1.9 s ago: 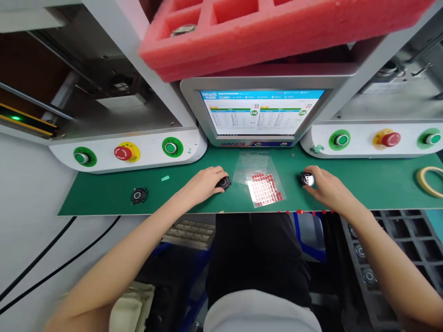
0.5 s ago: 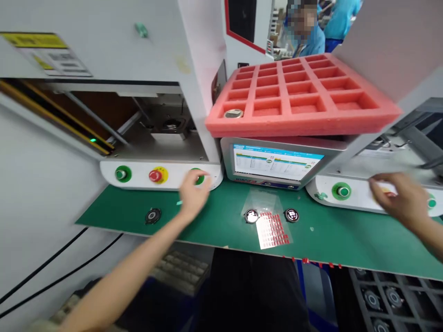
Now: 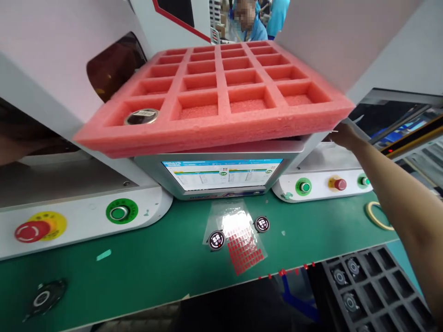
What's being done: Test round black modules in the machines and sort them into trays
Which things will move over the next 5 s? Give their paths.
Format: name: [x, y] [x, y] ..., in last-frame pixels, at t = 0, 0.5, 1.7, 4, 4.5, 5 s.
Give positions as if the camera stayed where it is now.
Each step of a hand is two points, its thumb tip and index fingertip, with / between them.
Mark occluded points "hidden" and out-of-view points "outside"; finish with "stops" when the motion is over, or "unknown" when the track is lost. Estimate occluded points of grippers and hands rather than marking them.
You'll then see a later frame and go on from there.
round black module: [216, 241] [216, 241] [217, 240] hidden hidden [44, 145]
round black module: [262, 223] [262, 223] [264, 223] hidden [327, 133] [331, 140]
round black module with silver rim: hidden [349, 124] [298, 235] stops
right hand: [321, 130]/[322, 128] [342, 131]/[347, 125] [263, 232]/[258, 219] [322, 126]/[322, 127] [328, 127]/[322, 137] [229, 206]/[234, 200]

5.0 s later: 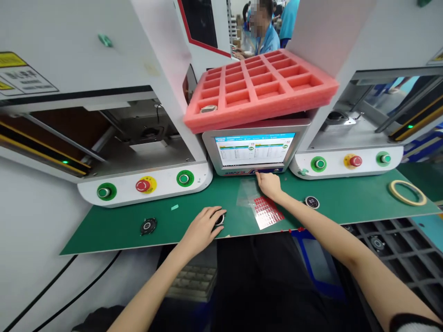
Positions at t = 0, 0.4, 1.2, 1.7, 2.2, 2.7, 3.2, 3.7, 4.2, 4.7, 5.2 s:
round black module with silver rim: [219, 219] [218, 221] [270, 303] [272, 311] [270, 301] [250, 250] [263, 251] [334, 280] [373, 226] [370, 229] [365, 234]
round black module with silver rim: [312, 202] [312, 202] [312, 202] [312, 202] [312, 202] [312, 202] [312, 202] [312, 202] [312, 202] [312, 202] [308, 211]
small red sticker: hidden hidden hidden hidden [286, 304] [269, 315] [253, 325] [308, 307] [302, 300] [281, 294] [263, 323]
left hand: [222, 224]/[226, 214] [216, 218]/[225, 214] [268, 306]/[279, 289] [272, 316]/[283, 302] [271, 307]/[278, 290] [250, 258]/[252, 243] [268, 254]/[267, 242] [337, 282]/[322, 271] [321, 267]/[320, 267] [303, 260]/[302, 261] [284, 272]/[285, 270]
right hand: [253, 181]/[256, 178] [252, 191]/[254, 201] [288, 303]/[300, 320] [291, 318]/outside [296, 314]/outside outside [279, 313]/[284, 292] [346, 289]/[335, 268] [373, 225]/[373, 222] [370, 222]/[366, 219] [302, 215]/[305, 204]

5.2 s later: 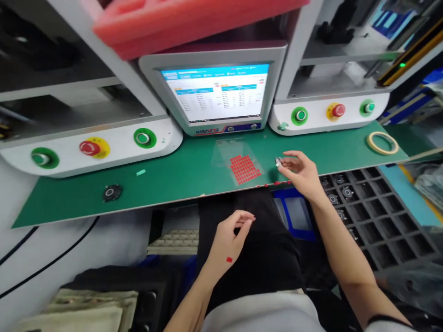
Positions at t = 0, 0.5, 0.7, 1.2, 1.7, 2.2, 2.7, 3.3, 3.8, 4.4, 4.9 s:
round black module with silver rim: [282, 163] [236, 230] [233, 236] [234, 245] [236, 245] [234, 247] [197, 216] [205, 216] [244, 218] [363, 203] [356, 207]
small red sticker: [229, 260] [209, 288] [204, 293] [195, 297] [197, 294] [196, 293] [196, 279] [210, 275] [217, 267] [214, 242] [201, 243]
small red sticker: hidden hidden hidden hidden hidden hidden [248, 261] [222, 269] [226, 265] [221, 243] [208, 241]
left hand: [253, 219]/[255, 218] [244, 233]/[243, 226] [241, 239]/[239, 231] [241, 250]/[241, 234] [243, 249]/[243, 232] [241, 250]/[242, 233] [212, 218]/[208, 208] [221, 213]/[217, 202] [252, 219]/[240, 216] [243, 208]/[240, 207] [223, 200]/[224, 203]
right hand: [276, 167]/[280, 157] [255, 235]/[255, 228] [252, 238]/[250, 239] [251, 245]/[260, 252] [256, 244]/[267, 258] [257, 247]/[262, 255] [252, 258]/[276, 277] [214, 279]/[237, 243] [257, 221]/[257, 199] [363, 197]/[363, 197] [343, 204]/[342, 202]

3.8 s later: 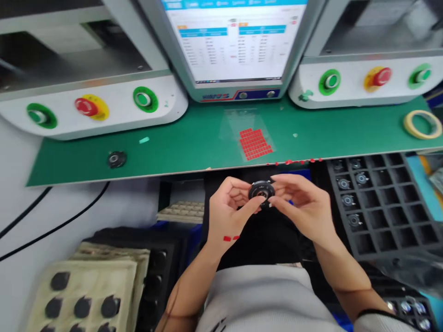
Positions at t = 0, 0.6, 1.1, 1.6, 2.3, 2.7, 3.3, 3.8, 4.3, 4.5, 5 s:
round black module with silver rim: [261, 193] [379, 192] [373, 195] [363, 201] stops
round black module: [60, 280] [60, 280] [60, 280] [60, 280] [60, 280] [51, 285] [38, 292] [184, 249] [215, 249] [222, 236] [231, 235]
small red sticker: [227, 239] [222, 215] [209, 215] [194, 230] hidden hidden hidden [123, 325] [148, 302] [157, 295] [177, 277]
small red sticker: [236, 238] [229, 217] [216, 214] [201, 222] [222, 232] [232, 221] [239, 218] [224, 249] [212, 224] [227, 210] [237, 203]
left hand: [266, 195]/[252, 191] [253, 185]/[249, 183] [233, 174]/[233, 178] [163, 187]/[193, 181] [158, 206]/[191, 191] [57, 283]/[63, 277] [64, 278]/[46, 278] [196, 274]/[180, 229] [227, 257]/[185, 269] [216, 242]/[199, 230] [236, 271]/[232, 216]
right hand: [271, 198]/[274, 175] [380, 186]/[379, 186] [357, 190]/[356, 189] [214, 221]/[217, 211] [223, 233]/[238, 232] [229, 225]/[251, 215] [239, 221]/[254, 216] [225, 246]/[244, 242] [222, 243]/[230, 207] [228, 240]/[243, 197] [248, 227]/[250, 202]

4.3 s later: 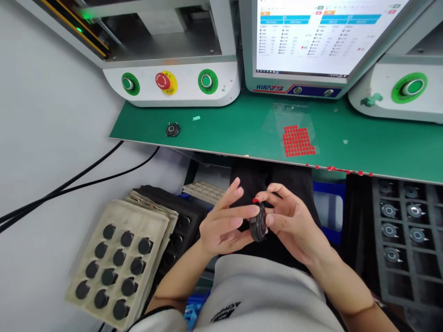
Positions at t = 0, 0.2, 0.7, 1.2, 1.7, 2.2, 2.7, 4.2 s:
round black module: [258, 221] [264, 213] [272, 215] [282, 213] [284, 212] [277, 208] [262, 199] [282, 215]
small red sticker: [199, 244] [206, 241] [221, 233] [233, 245] [236, 244] [229, 237] [222, 229] [242, 251]
small red sticker: [255, 200] [272, 192] [286, 187] [290, 223] [289, 221] [281, 217] [260, 191] [284, 211]
left hand: [261, 234]/[242, 225] [253, 218]/[245, 202] [271, 248]/[277, 198] [286, 237]/[284, 196] [288, 233]/[287, 199] [278, 228]/[281, 197] [259, 193]/[272, 195] [284, 214]/[296, 218]
right hand: [265, 218]/[272, 191] [270, 218]/[289, 185] [289, 213]/[307, 187] [291, 222]/[316, 210] [289, 218]/[315, 214] [278, 217]/[301, 206] [294, 199]/[303, 202] [295, 223]/[287, 197]

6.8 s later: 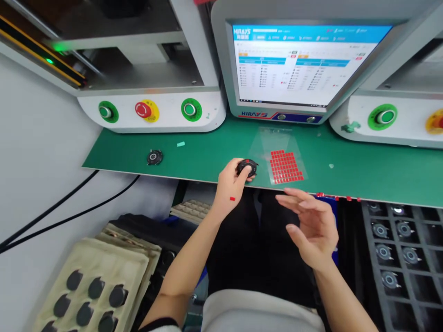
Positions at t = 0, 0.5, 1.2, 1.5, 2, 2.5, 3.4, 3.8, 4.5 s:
round black module: [74, 279] [74, 279] [74, 279] [74, 279] [74, 279] [73, 281] [199, 266] [248, 266] [256, 275]
small red sticker: [232, 198] [241, 196] [246, 219] [249, 236] hidden hidden [251, 250] [245, 238] [272, 248]
left hand: [251, 166]/[248, 166] [237, 167]/[239, 158] [241, 207]/[246, 220] [241, 209]/[246, 224] [122, 251]/[132, 255] [81, 276]/[77, 275] [201, 290]/[175, 259] [243, 282]/[219, 274] [253, 328]/[253, 247]
right hand: [285, 225]/[299, 207] [266, 206]/[273, 206] [250, 236]/[259, 240] [254, 242]/[262, 254] unknown

